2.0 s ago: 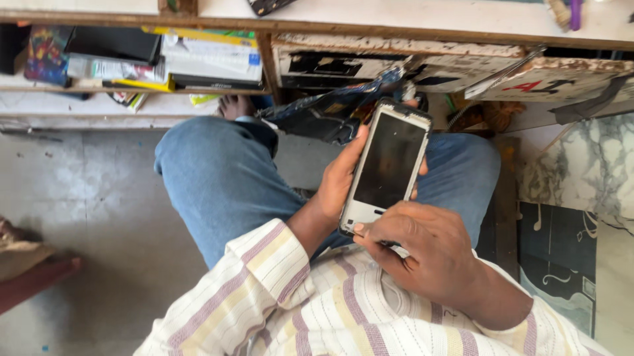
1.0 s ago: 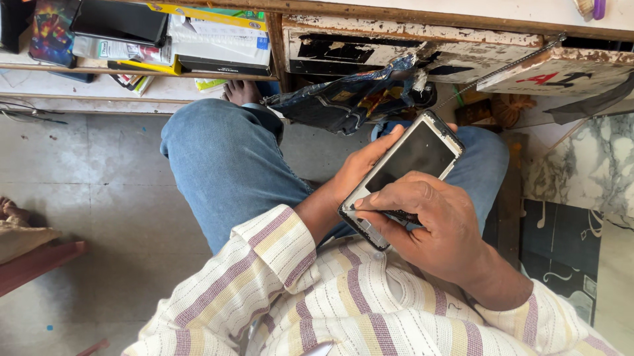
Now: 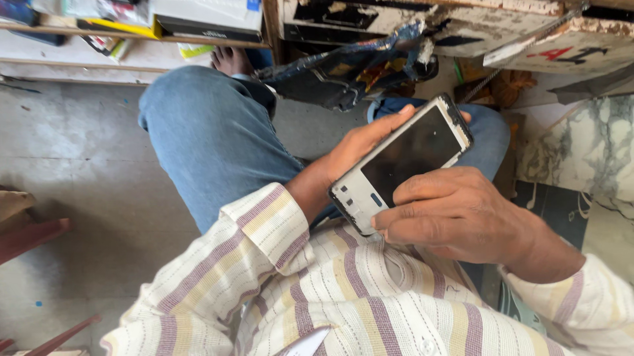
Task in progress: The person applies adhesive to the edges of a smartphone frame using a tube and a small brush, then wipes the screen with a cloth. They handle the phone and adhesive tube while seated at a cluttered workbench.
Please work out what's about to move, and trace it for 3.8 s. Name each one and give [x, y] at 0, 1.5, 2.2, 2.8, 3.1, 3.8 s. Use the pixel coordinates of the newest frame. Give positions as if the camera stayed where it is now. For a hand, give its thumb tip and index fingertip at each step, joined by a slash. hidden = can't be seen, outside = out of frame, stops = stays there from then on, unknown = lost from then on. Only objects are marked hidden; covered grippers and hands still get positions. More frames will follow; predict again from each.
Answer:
smartphone frame with black panel: [401, 163] [391, 157] [388, 161] [376, 132] [374, 119] [376, 94]
purple toothbrush: hidden outside [525, 111] [480, 116] [470, 152] [423, 179]
left hand: [403, 109]/[448, 120] [350, 100]/[422, 104] [358, 113]/[418, 121] [342, 79]/[407, 97] [331, 65]/[402, 70] [320, 46]/[399, 33]
right hand: [390, 240]/[387, 229] outside [517, 119]/[515, 124] [488, 125]/[493, 129] [477, 163]/[477, 162] [451, 177]/[451, 173]

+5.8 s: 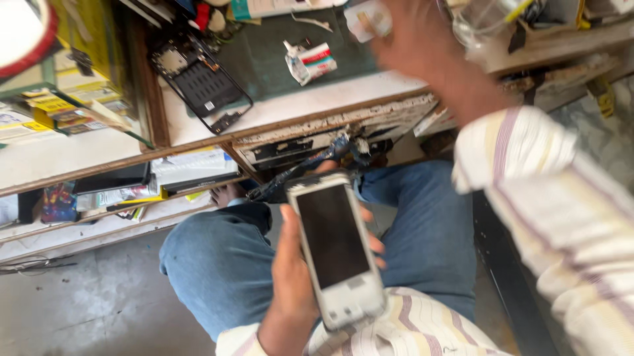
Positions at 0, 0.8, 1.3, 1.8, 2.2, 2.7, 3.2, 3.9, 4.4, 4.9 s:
smartphone frame with black panel: [336, 250] [315, 220] [322, 217] [368, 223] [395, 234] [400, 236] [396, 235] stops
white and red adhesive tube: [310, 62] [390, 148] [421, 149] [388, 229] [369, 256] [361, 258] stops
left hand: [282, 208]/[329, 170] [264, 192]/[300, 154] [281, 190]/[327, 168] [345, 182]/[393, 187] [380, 194]/[413, 207] [388, 193]/[416, 209] [384, 193]/[413, 212] [384, 191]/[416, 206] [381, 192]/[411, 208] [381, 192]/[409, 206]

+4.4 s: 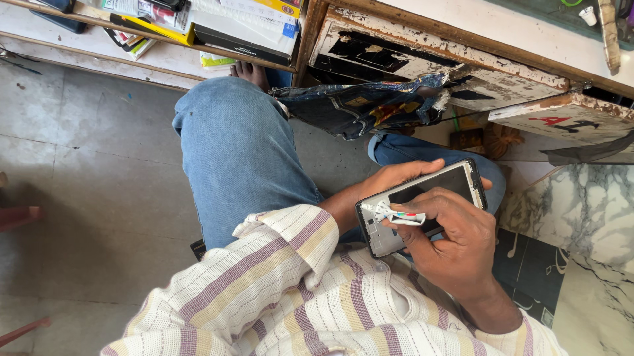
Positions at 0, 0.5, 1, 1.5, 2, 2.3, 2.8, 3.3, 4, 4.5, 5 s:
white and red adhesive tube: [396, 215] [397, 213] [398, 211] [403, 212] [403, 210] [407, 207] [417, 200] [414, 204] [415, 204] [419, 200] [427, 195]
left hand: [432, 160]/[451, 190] [432, 160]/[451, 188] [428, 157]/[446, 184] [430, 155]/[454, 181] [429, 156]/[455, 182] [429, 155]/[457, 179] [428, 149]/[469, 173] [429, 152]/[472, 176] [427, 152]/[467, 175] [426, 149]/[468, 176] [423, 146]/[471, 173]
right hand: [393, 220]/[398, 209] [393, 218]/[399, 210] [392, 217]/[401, 207] [397, 217]/[405, 209] [395, 215]/[407, 207] [400, 212]/[410, 204] [412, 207]/[420, 200] [407, 210]/[417, 203] [409, 210]/[417, 202] [412, 206]/[419, 198] [419, 201]/[430, 195]

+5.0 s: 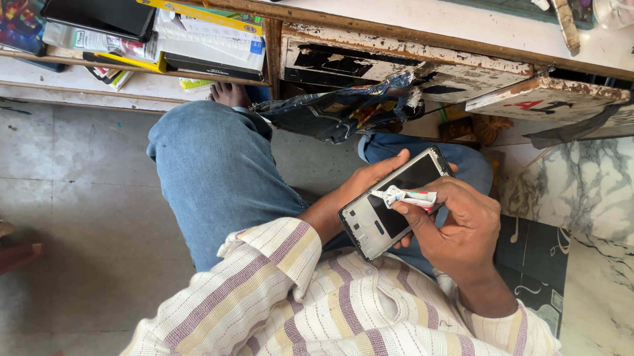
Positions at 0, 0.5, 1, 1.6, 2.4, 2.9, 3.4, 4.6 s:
white and red adhesive tube: [407, 197] [414, 194] [417, 191] [424, 186] [430, 182] [436, 176] [434, 178] [444, 171]
left hand: [402, 148]/[451, 170] [401, 148]/[449, 171] [400, 149]/[448, 168] [397, 150]/[441, 177] [396, 151]/[440, 176] [396, 150]/[440, 177] [393, 149]/[438, 177] [390, 151]/[432, 187]
right hand: [400, 204]/[410, 197] [406, 201]/[414, 196] [409, 196]/[419, 192] [416, 191]/[424, 188] [423, 188]/[428, 183] [429, 182]/[433, 181] [428, 184]/[433, 181] [436, 176]/[441, 176]

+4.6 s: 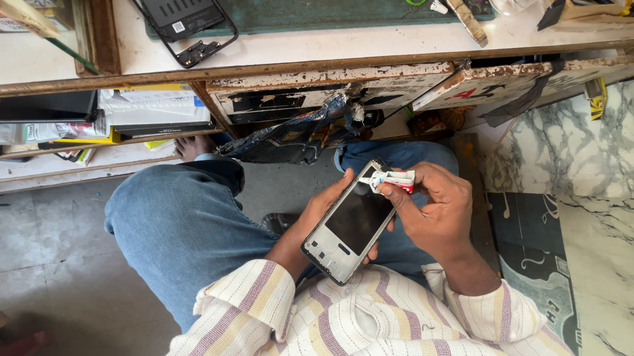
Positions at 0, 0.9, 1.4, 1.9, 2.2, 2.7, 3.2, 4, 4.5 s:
smartphone frame with black panel: [352, 222] [353, 222] [352, 224] [353, 221] [353, 221] [362, 212] [358, 197] stops
white and red adhesive tube: [390, 180] [400, 170] [402, 167] [405, 162] [406, 160] [415, 149] [361, 156] [361, 158] [368, 154]
left hand: [343, 170]/[389, 194] [344, 170]/[390, 201] [343, 171]/[389, 199] [345, 171]/[390, 196] [345, 172]/[389, 195] [340, 165]/[380, 161] [318, 174]/[342, 128] [324, 177]/[346, 132] [326, 176]/[346, 133]
right hand: [384, 186]/[389, 185] [393, 175]/[397, 175] [395, 170]/[398, 170] [398, 166]/[400, 167] [399, 163]/[402, 165] [405, 155]/[408, 151] [355, 166]/[367, 160] [352, 165]/[366, 165] [358, 162]/[370, 167]

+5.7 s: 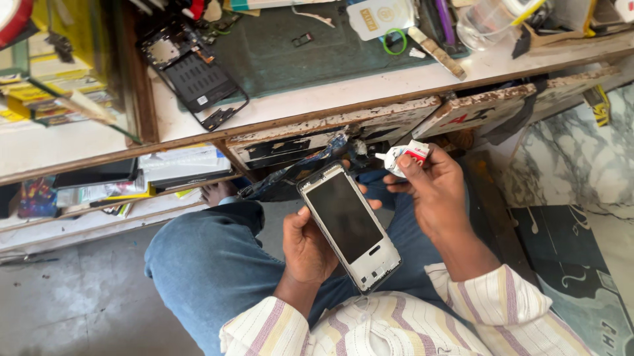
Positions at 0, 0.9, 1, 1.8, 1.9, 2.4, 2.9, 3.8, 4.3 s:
smartphone frame with black panel: [349, 227] [357, 237] [357, 237] [357, 234] [357, 234] [359, 230] [361, 230] [357, 222] [355, 220]
white and red adhesive tube: [405, 157] [384, 175] [384, 175] [387, 172] [387, 173] [386, 181] [388, 185] [392, 196] [398, 203]
left hand: [303, 206]/[347, 176] [320, 217]/[365, 191] [320, 217]/[364, 191] [325, 217]/[365, 192] [326, 219]/[363, 192] [331, 222]/[346, 184] [331, 217]/[347, 181] [328, 209]/[345, 177] [326, 208]/[348, 179]
right hand: [401, 162]/[399, 157] [376, 184]/[383, 184] [376, 183]/[383, 183] [379, 176]/[384, 176] [380, 176]/[384, 176] [376, 184]/[387, 190] [378, 188]/[389, 194] [384, 198]/[395, 203] [390, 204]/[402, 209]

